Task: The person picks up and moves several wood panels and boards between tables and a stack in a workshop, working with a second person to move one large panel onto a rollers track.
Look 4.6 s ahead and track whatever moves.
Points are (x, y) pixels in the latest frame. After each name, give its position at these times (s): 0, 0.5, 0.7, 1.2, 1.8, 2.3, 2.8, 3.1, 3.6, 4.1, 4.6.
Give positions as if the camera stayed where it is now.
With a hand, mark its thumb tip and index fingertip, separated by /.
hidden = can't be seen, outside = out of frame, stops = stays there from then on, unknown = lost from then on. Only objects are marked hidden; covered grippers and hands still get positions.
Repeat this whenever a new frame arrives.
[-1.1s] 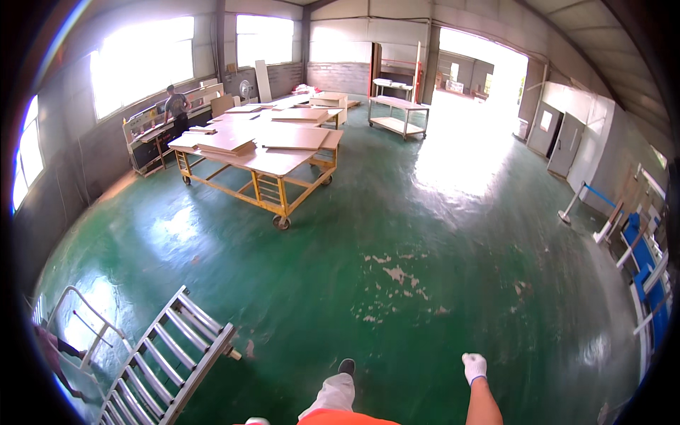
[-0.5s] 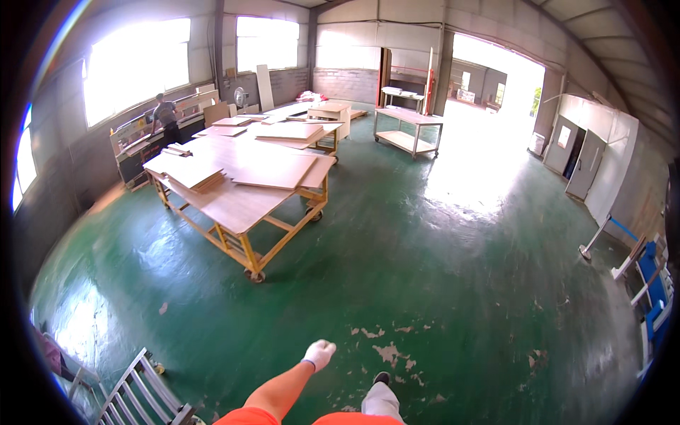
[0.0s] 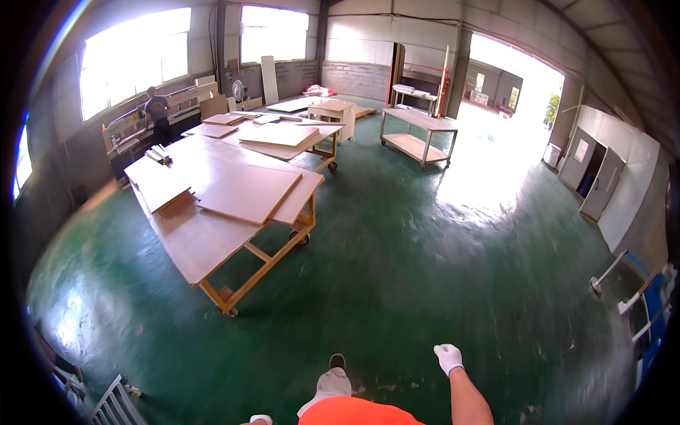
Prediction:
large brown wood panel with label: (297, 198) (297, 198) (297, 198) (292, 197) (309, 163) (357, 160) (374, 126) (380, 119) (372, 117) (357, 113) (347, 107)
left hand: (275, 419)/(270, 422) (316, 263)/(312, 269) (293, 241)/(284, 250) (279, 238)/(277, 248) (300, 196)/(302, 197) (321, 214)/(322, 214) (332, 155)/(335, 155) (332, 130)/(338, 131) (329, 127)/(331, 127) (321, 124)/(322, 124) (319, 127)/(320, 128)
right hand: (434, 350)/(437, 352) (444, 346)/(444, 350) (438, 307)/(439, 313) (334, 205)/(336, 208) (335, 167)/(333, 169) (394, 155)/(397, 158) (424, 135)/(423, 140) (431, 141)/(427, 145) (408, 130)/(409, 136) (385, 121)/(388, 125) (362, 113)/(366, 116)

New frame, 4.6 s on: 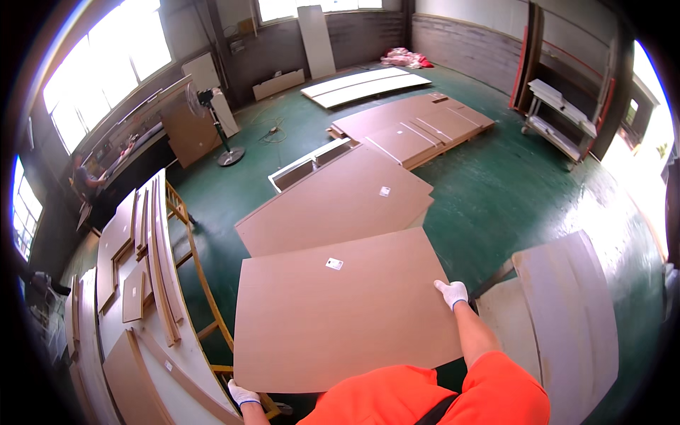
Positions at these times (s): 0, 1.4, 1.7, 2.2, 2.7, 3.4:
large brown wood panel with label: (345, 313) (328, 227) (327, 225) (304, 224) (301, 245) (302, 239)
white plastic packing strap: hidden hidden hidden hidden (397, 251) (433, 186)
left hand: (229, 378)/(238, 369) (291, 321)/(289, 333) (265, 287)/(276, 303) (228, 291)/(237, 310) (218, 291)/(230, 304) (225, 289)/(236, 303)
right hand: (433, 283)/(445, 291) (417, 218)/(430, 222) (418, 221)/(423, 232) (388, 238)/(399, 249) (394, 252)/(390, 261) (412, 181)/(417, 180)

